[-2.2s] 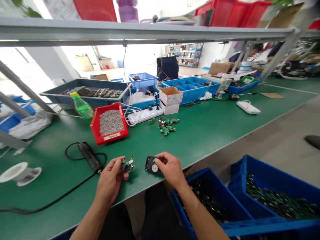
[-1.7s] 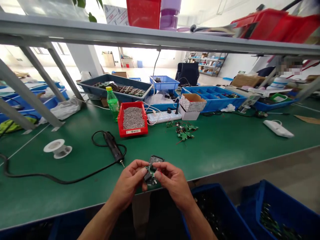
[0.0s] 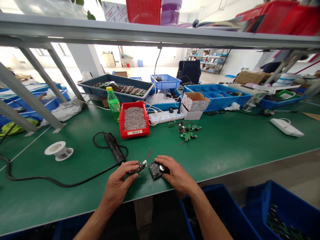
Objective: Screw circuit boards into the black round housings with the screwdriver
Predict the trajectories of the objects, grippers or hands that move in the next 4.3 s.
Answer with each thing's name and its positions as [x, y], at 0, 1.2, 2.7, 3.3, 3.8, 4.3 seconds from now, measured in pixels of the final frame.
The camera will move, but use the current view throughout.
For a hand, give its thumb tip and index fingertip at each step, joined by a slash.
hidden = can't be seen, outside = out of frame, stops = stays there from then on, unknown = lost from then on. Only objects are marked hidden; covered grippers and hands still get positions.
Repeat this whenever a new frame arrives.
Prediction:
green circuit board with wires: [138, 168] [162, 171] [159, 171] [159, 173] [158, 171] [155, 164]
black round housing: [158, 170] [163, 167] [160, 169] [160, 169] [161, 168] [158, 162]
left hand: [136, 173]/[138, 168] [156, 174]/[161, 172] [151, 178]/[158, 172] [151, 181]/[158, 173] [150, 179]/[156, 167] [143, 121]/[141, 120]
right hand: [167, 172]/[156, 159] [160, 175]/[171, 155] [159, 177]/[160, 162] [162, 179]/[158, 168] [160, 179]/[157, 169] [159, 172]/[156, 165]

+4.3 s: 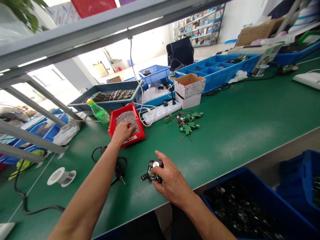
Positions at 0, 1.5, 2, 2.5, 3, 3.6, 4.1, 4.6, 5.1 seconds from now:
left hand: [134, 126]/[133, 125] [148, 169]/[147, 170] [148, 172]/[148, 168] [132, 127]/[131, 127] [130, 125]/[130, 126] [131, 125]/[131, 125] [149, 169]/[149, 168] [148, 171]/[150, 171] [151, 168]/[151, 168]
right hand: [159, 180]/[153, 175] [156, 178]/[152, 171] [156, 178]/[152, 172] [157, 178]/[152, 171] [157, 178]/[152, 171] [157, 178]/[151, 171] [157, 178]/[152, 163] stops

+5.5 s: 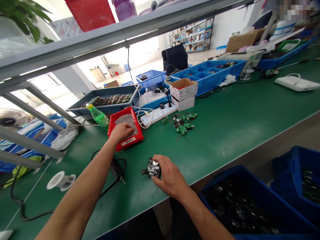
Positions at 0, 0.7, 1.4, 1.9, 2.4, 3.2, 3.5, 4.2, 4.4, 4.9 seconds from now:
left hand: [133, 129]/[131, 129] [129, 128]/[129, 127] [150, 168]/[151, 169] [151, 169]/[150, 168] [132, 131]/[131, 130] [147, 155]/[146, 155] [152, 167]/[152, 167] [150, 166]/[153, 168] [150, 166]/[154, 168] [141, 160]/[143, 161]

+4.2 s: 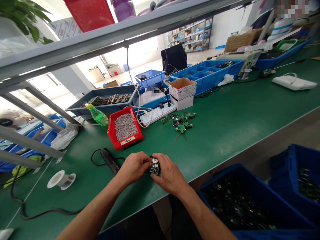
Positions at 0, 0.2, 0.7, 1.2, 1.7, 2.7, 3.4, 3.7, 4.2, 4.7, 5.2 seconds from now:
black electric screwdriver: [110, 161] [110, 161] [110, 161] [107, 161] [108, 137] [119, 141] [123, 140] [118, 139] [120, 140] [125, 141] [119, 139]
left hand: [150, 164]/[152, 166] [150, 164]/[153, 166] [140, 158]/[142, 159] [113, 157]/[107, 156] [123, 145]/[124, 137] [110, 157]/[133, 145] [114, 156]/[138, 145] [109, 156]/[135, 144] [107, 158]/[136, 145] [115, 161]/[139, 147] [106, 158]/[136, 143]

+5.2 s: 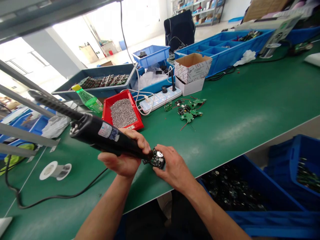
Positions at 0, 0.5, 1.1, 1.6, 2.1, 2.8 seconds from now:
black electric screwdriver: [107, 137] [116, 140] [129, 139] [118, 138] [121, 137] [132, 137]
left hand: [91, 163]/[137, 138] [103, 163]/[143, 140] [117, 163]/[147, 141] [105, 163]/[144, 139] [112, 160]/[147, 138] [126, 158]/[151, 141]

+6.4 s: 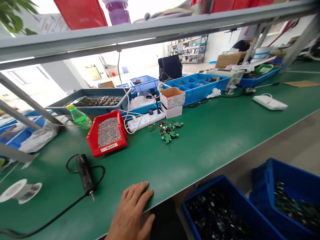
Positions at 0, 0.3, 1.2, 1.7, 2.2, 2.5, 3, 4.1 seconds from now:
black round housing: hidden hidden [135, 188] [140, 184] [140, 184] [140, 184] [140, 184] [135, 186]
green circuit board with wires: hidden hidden [156, 135] [119, 208] [131, 216] [133, 211] [126, 225] [120, 189]
left hand: [147, 210]/[153, 193] [147, 219]/[148, 189] [126, 197]/[122, 183] unknown

